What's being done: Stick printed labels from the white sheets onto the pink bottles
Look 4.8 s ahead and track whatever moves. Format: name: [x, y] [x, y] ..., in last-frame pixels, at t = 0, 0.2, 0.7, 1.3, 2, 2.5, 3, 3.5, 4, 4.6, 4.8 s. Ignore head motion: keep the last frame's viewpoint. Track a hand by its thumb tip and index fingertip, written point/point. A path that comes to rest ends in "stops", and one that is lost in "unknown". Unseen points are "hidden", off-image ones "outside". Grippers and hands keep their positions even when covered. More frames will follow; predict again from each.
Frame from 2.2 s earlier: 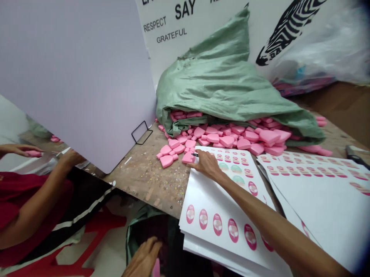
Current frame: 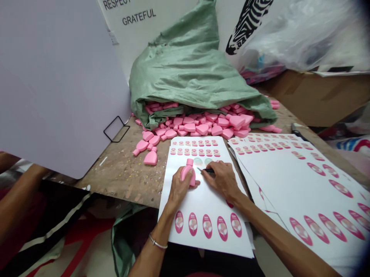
pink bottle: [188, 174] [189, 174] [187, 173] [189, 174] [189, 173] [183, 199] hidden hidden hidden hidden hidden
pink bottle: [151, 158] [151, 158] [151, 158] [151, 158] [151, 158] [151, 158] [151, 158] [179, 157] [205, 171] stops
black tweezers: [208, 171] [212, 167] [220, 165] [212, 174] [205, 171] [203, 166] [215, 171] [225, 167] [225, 171] [220, 171] [227, 170]
pale green label: [199, 172] [201, 170] [201, 164] [186, 178] [184, 176] [175, 201] hidden hidden hidden hidden hidden
left hand: [193, 169]/[193, 169] [192, 168]/[193, 169] [181, 165]/[191, 169] [178, 165]/[195, 168] [197, 174]/[197, 168] [192, 203]/[194, 191] [148, 165]/[145, 165] [186, 158]/[182, 156] [213, 168]/[209, 168] [208, 164]/[209, 167] [206, 163]/[207, 167]
right hand: [205, 170]/[208, 169] [207, 168]/[209, 167] [207, 163]/[209, 164] [198, 172]/[196, 168] [198, 172]/[198, 162] [189, 178]/[195, 159] [207, 173]/[207, 166] [223, 167]/[223, 168] [221, 170]/[222, 172] [217, 171]/[220, 170] [219, 168]/[224, 170]

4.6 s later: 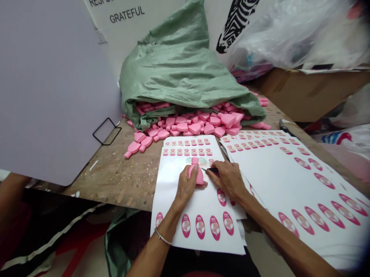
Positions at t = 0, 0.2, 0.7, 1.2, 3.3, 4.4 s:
pink bottle: [194, 128] [194, 128] [194, 128] [194, 128] [188, 134] [183, 164]
black tweezers: [212, 170] [219, 169] [218, 174] [216, 174] [198, 132] [202, 159]
pale green label: [205, 172] [205, 171] [198, 176] [196, 177] hidden hidden
left hand: [199, 164]/[200, 167] [197, 164]/[199, 167] [184, 165]/[202, 169] [183, 164]/[200, 167] [143, 217]/[147, 214] [190, 160]/[185, 159]
right hand: [209, 170]/[212, 169] [210, 168]/[215, 169] [205, 173]/[201, 170] [203, 174]/[200, 169] [199, 134]/[196, 134] [198, 159]/[200, 160]

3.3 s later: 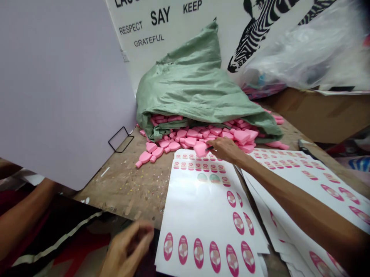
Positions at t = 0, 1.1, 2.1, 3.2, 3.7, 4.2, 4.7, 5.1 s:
pink bottle: [201, 148] [196, 181] [195, 182] [200, 185] [202, 187] [149, 184] [145, 186] [145, 186]
pink bottle: hidden hidden hidden hidden hidden [221, 144] [204, 173] [210, 179]
black tweezers: [211, 148] [214, 176] [224, 174] [220, 183] [221, 174] [221, 178] [221, 182] [227, 176]
pale green label: [202, 178] [202, 178] [207, 172] [201, 185] [204, 189] [151, 185] [144, 186] [144, 186]
left hand: [155, 237]/[157, 233] [204, 176]/[198, 175] [187, 171]/[197, 175] [191, 172]/[205, 177] [216, 197]/[210, 185] [151, 176]/[151, 181] [201, 171]/[202, 173] [216, 171]/[212, 175]
right hand: [212, 150]/[208, 149] [210, 175]/[212, 176] [212, 172]/[213, 170] [206, 183]/[204, 178] [204, 185]/[209, 166] [223, 142]/[228, 148] [218, 171]/[222, 181] [225, 174]/[226, 175]

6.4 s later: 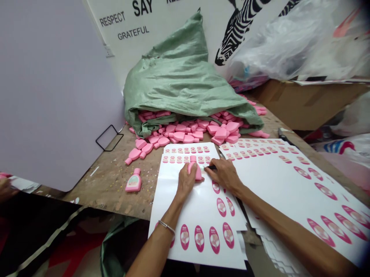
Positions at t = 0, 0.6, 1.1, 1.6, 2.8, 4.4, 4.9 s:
pink bottle: [195, 171] [192, 169] [192, 170] [192, 170] [149, 176] [136, 181] [136, 181]
black tweezers: [212, 167] [218, 166] [213, 170] [214, 170] [220, 188] [225, 188] [241, 178]
white label sheet: [194, 199] [194, 199] [194, 199] [194, 199] [188, 196] [192, 195] [230, 191]
pale green label: [203, 169] [198, 164] [194, 170] [193, 169] hidden hidden [136, 180]
left hand: [199, 162]/[197, 167] [186, 158]/[197, 164] [182, 159]/[199, 166] [185, 159]/[199, 165] [150, 174]/[148, 174] [166, 187]/[161, 178] [123, 165]/[122, 163]
right hand: [207, 167]/[211, 169] [207, 163]/[206, 160] [201, 169]/[199, 165] [201, 168]/[199, 165] [212, 191]/[222, 190] [216, 186]/[217, 179] unknown

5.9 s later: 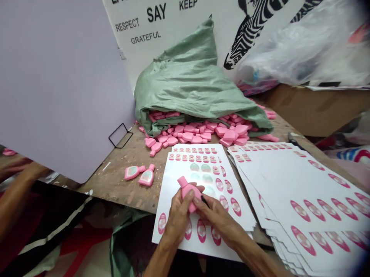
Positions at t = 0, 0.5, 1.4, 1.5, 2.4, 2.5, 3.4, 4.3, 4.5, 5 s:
pink bottle: [190, 194] [188, 169] [186, 168] [187, 170] [190, 174] [190, 174] [188, 175] [190, 174] [189, 174] [187, 182]
black tweezers: [205, 201] [206, 163] [211, 161] [215, 159] [210, 172] [210, 172] [214, 167] [210, 172] [209, 172] [207, 161]
pale green label: [195, 167] [195, 167] [196, 162] [199, 160] [191, 174] [191, 174] [196, 169] [190, 174] [190, 174] [188, 184]
left hand: [189, 189]/[193, 183] [194, 163]/[191, 164] [188, 161]/[188, 163] [182, 160]/[188, 162] [178, 163]/[193, 165] [178, 162]/[193, 166] [177, 163]/[192, 167] [180, 163]/[195, 168] [197, 174]/[195, 168] [194, 186]/[195, 178]
right hand: [197, 198]/[196, 205] [203, 163]/[203, 165] [202, 159]/[207, 162] [205, 158]/[205, 157] [197, 170]/[195, 169] [197, 170]/[195, 169] [201, 166]/[199, 166] [196, 171]/[195, 170] [196, 170]/[195, 169] [195, 167]/[198, 156]

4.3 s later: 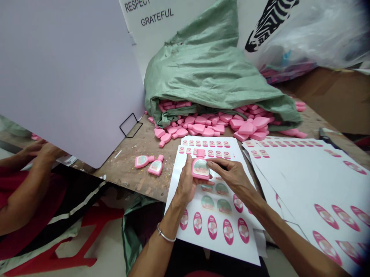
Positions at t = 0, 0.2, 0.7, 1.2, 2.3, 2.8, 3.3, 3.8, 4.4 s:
pink bottle: [201, 167] [200, 166] [197, 175] [165, 163] [167, 165] stops
pink bottle: hidden hidden hidden [220, 127] [213, 163] [213, 163] [213, 163] [210, 161] [215, 169]
black tweezers: [223, 166] [222, 166] [219, 155] [219, 131] [230, 161] [230, 160] [231, 162] [246, 157] [241, 169]
pale green label: [201, 167] [200, 166] [199, 176] hidden [166, 165] stops
pale green label: [220, 164] [220, 164] [220, 164] [220, 164] [220, 164] [220, 164] [222, 165] [226, 155] [217, 167]
left hand: [191, 155]/[207, 161] [209, 167]/[206, 161] [206, 179]/[206, 171] [165, 160]/[162, 157] [221, 157]/[216, 160] [220, 158]/[216, 160] [219, 157]/[216, 160] [216, 156]/[214, 157] [205, 156]/[221, 162]
right hand: [208, 164]/[206, 163] [208, 163]/[206, 162] [206, 159]/[209, 148] [216, 133]/[218, 132] [228, 159]/[228, 161] [225, 160]/[227, 161] [225, 161]/[228, 161] [232, 154]/[237, 159] [226, 166]/[222, 163]

